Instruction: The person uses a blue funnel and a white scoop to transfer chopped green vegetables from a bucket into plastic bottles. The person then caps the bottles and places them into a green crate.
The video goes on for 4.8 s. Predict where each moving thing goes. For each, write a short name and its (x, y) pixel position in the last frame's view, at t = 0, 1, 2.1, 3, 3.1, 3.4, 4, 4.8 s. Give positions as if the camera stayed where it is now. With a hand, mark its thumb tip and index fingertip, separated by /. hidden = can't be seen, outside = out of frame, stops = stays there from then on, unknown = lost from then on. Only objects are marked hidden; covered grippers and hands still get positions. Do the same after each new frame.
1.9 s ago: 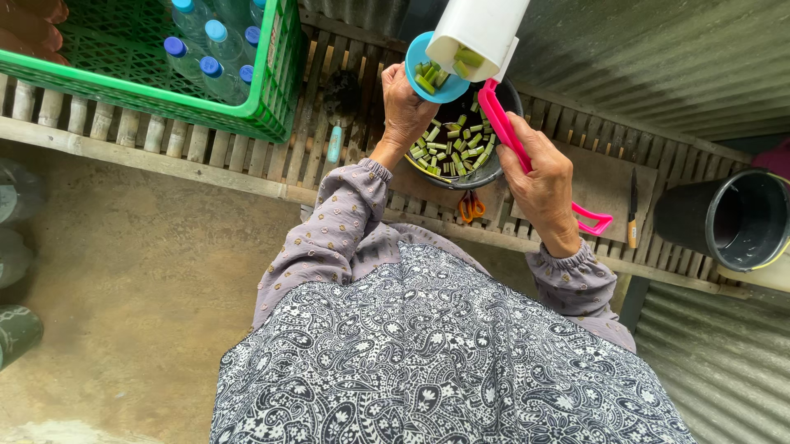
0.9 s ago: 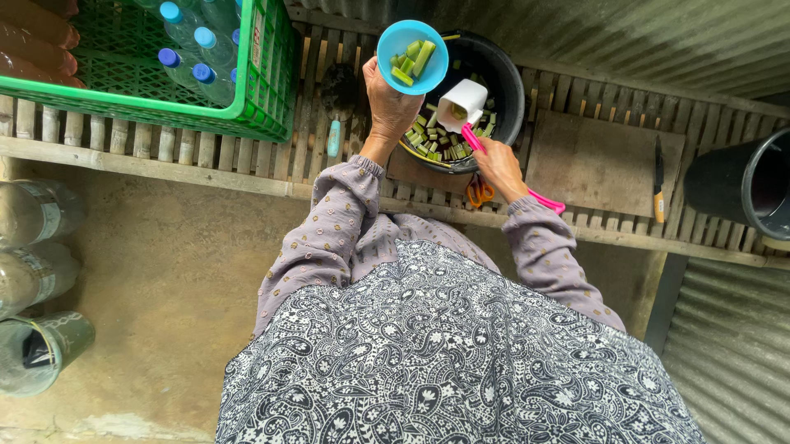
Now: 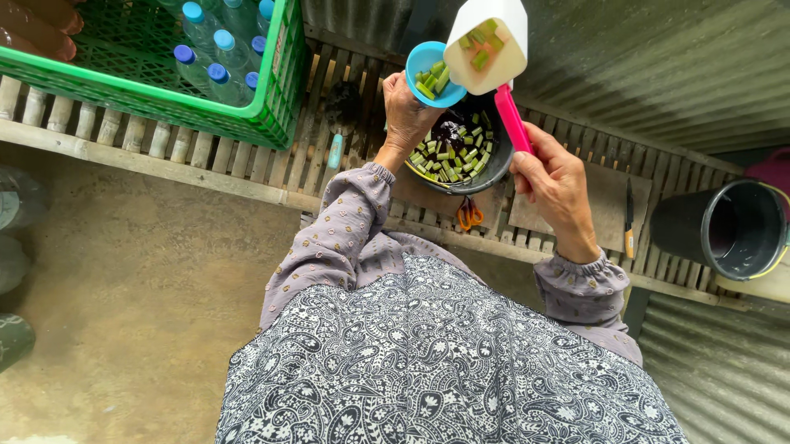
white scoop with pink handle: (490, 57) (472, 49) (479, 49) (481, 50) (481, 51) (479, 51) (479, 50) (459, 128)
left hand: (456, 97)/(438, 82) (456, 94)/(441, 84) (454, 96)/(441, 88) (452, 96)/(440, 86) (452, 94)/(440, 89) (451, 95)/(440, 89) (450, 94)/(440, 89) (431, 104)/(427, 95)
right hand: (519, 155)/(517, 124) (499, 151)/(505, 113) (504, 151)/(512, 114) (504, 152)/(512, 116) (504, 152)/(511, 116) (503, 150)/(511, 115) (504, 149)/(512, 115) (470, 162)/(467, 157)

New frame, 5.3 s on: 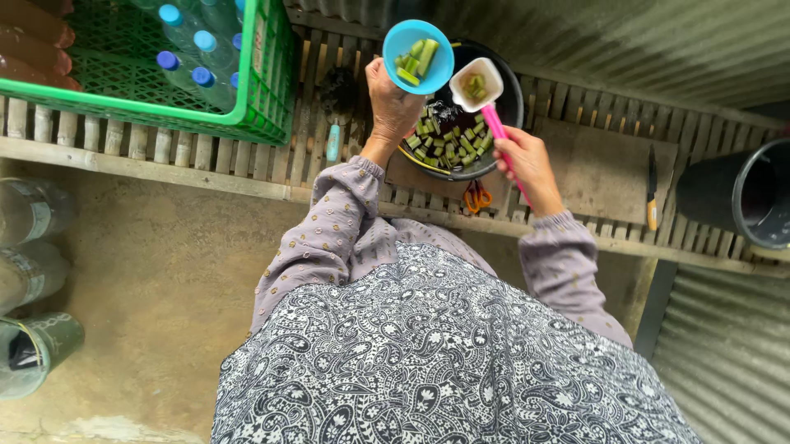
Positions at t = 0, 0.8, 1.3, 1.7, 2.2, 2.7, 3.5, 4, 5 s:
white scoop with pink handle: (479, 91) (459, 28) (452, 30) (453, 30) (457, 31) stops
right hand: (499, 142)/(494, 128) (501, 127)/(501, 91) (493, 131)/(494, 92) (492, 133)/(494, 93) (494, 134)/(498, 95) stops

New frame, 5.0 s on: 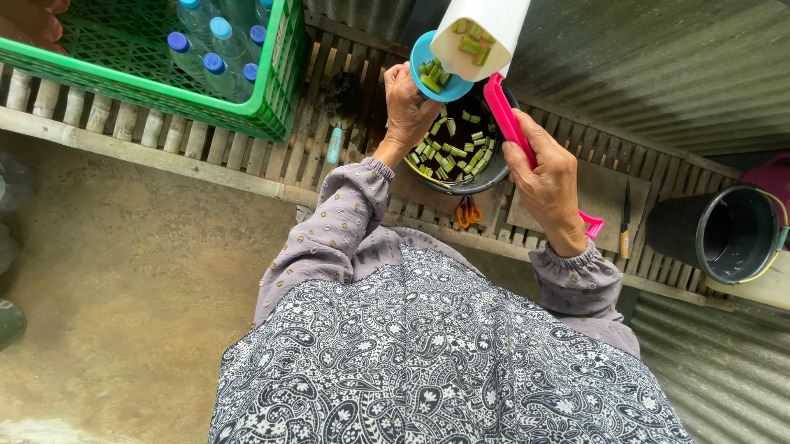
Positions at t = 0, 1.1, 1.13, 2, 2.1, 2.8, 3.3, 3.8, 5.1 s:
white scoop with pink handle: (481, 44) (515, 68) (513, 72) (489, 108) (509, 89) (493, 38) (489, 40) (490, 40) (490, 46)
right hand: (506, 145)/(515, 108) (522, 147)/(524, 123) (517, 148)/(519, 126) (506, 161)/(501, 147) (530, 156)/(523, 138) (516, 150)/(521, 113) stops

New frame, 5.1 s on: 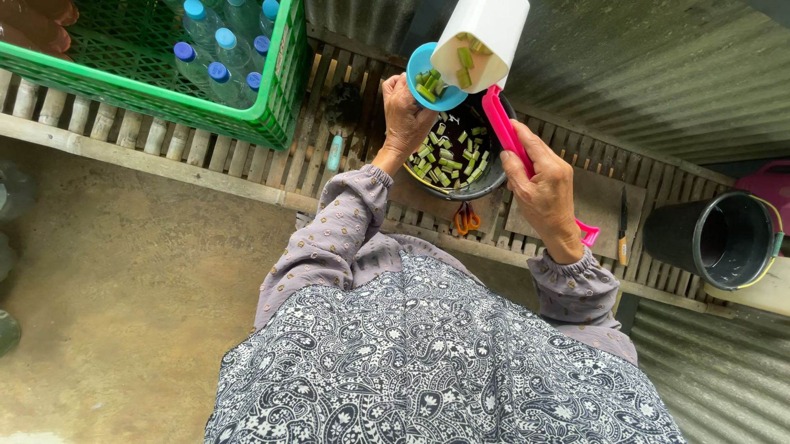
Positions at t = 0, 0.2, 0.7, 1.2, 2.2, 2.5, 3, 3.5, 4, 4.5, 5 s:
white scoop with pink handle: (481, 53) (482, 53) (483, 54) (484, 54) (483, 59) (504, 79) (442, 139) (497, 100) (492, 54) (478, 57) (479, 56)
left hand: (447, 97)/(438, 90) (449, 98)/(439, 93) (448, 97)/(439, 89) (450, 96)/(439, 89) (449, 98)/(437, 91) (436, 102)/(431, 92) (430, 106)/(425, 96) (447, 106)/(437, 91) stops
right hand: (504, 153)/(512, 119) (504, 153)/(512, 119) (504, 153)/(513, 120) (505, 154)/(513, 121) (505, 155)/(513, 121) (509, 155)/(511, 133) (452, 175)/(452, 173) (515, 165)/(511, 147) (522, 152)/(522, 120) (502, 158)/(508, 121) (504, 159)/(511, 122)

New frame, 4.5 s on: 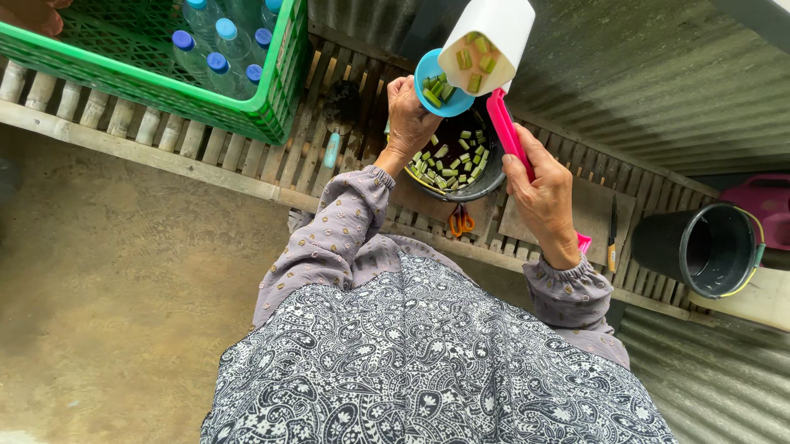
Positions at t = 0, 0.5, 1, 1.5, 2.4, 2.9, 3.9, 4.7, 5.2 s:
blue plastic funnel: (442, 84) (441, 83) (442, 84) (442, 86) (440, 87) (440, 87) (441, 88) (426, 89) (433, 83)
white scoop with pink handle: (488, 55) (488, 55) (488, 56) (489, 58) (489, 60) (489, 61) (488, 65) (452, 140) (508, 102)
left hand: (451, 101)/(441, 92) (453, 101)/(442, 93) (455, 103)/(442, 94) (455, 107)/(441, 95) (455, 106)/(440, 96) (454, 107)/(441, 96) (455, 105)/(442, 96) (430, 111)/(431, 100) (443, 104)/(434, 89)
right hand: (505, 158)/(513, 121) (507, 159)/(516, 123) (507, 157)/(517, 122) (506, 159)/(516, 123) (505, 159)/(515, 125) (505, 160)/(515, 127) (503, 165)/(512, 130) (454, 179)/(457, 171) (523, 178)/(519, 156)

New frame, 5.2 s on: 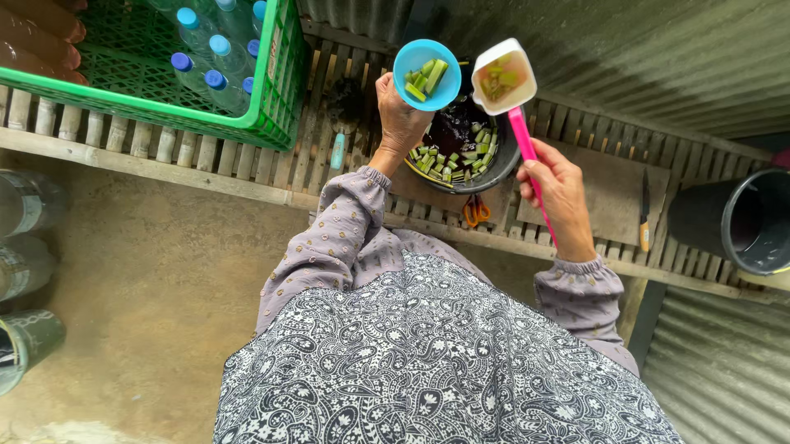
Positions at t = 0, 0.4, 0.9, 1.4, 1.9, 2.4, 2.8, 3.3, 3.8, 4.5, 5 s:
white scoop with pink handle: (505, 84) (480, 48) (464, 44) (464, 45) (468, 45) (467, 48) (472, 51) (473, 52) (475, 53) (472, 55) (468, 55)
left hand: (440, 95)/(429, 80) (443, 98)/(435, 89) stops
right hand: (529, 161)/(524, 138) (517, 149)/(516, 114) (499, 146)/(502, 108) (500, 148)/(503, 110) (499, 148)/(503, 110) (498, 149)/(503, 111) (502, 153)/(507, 115) stops

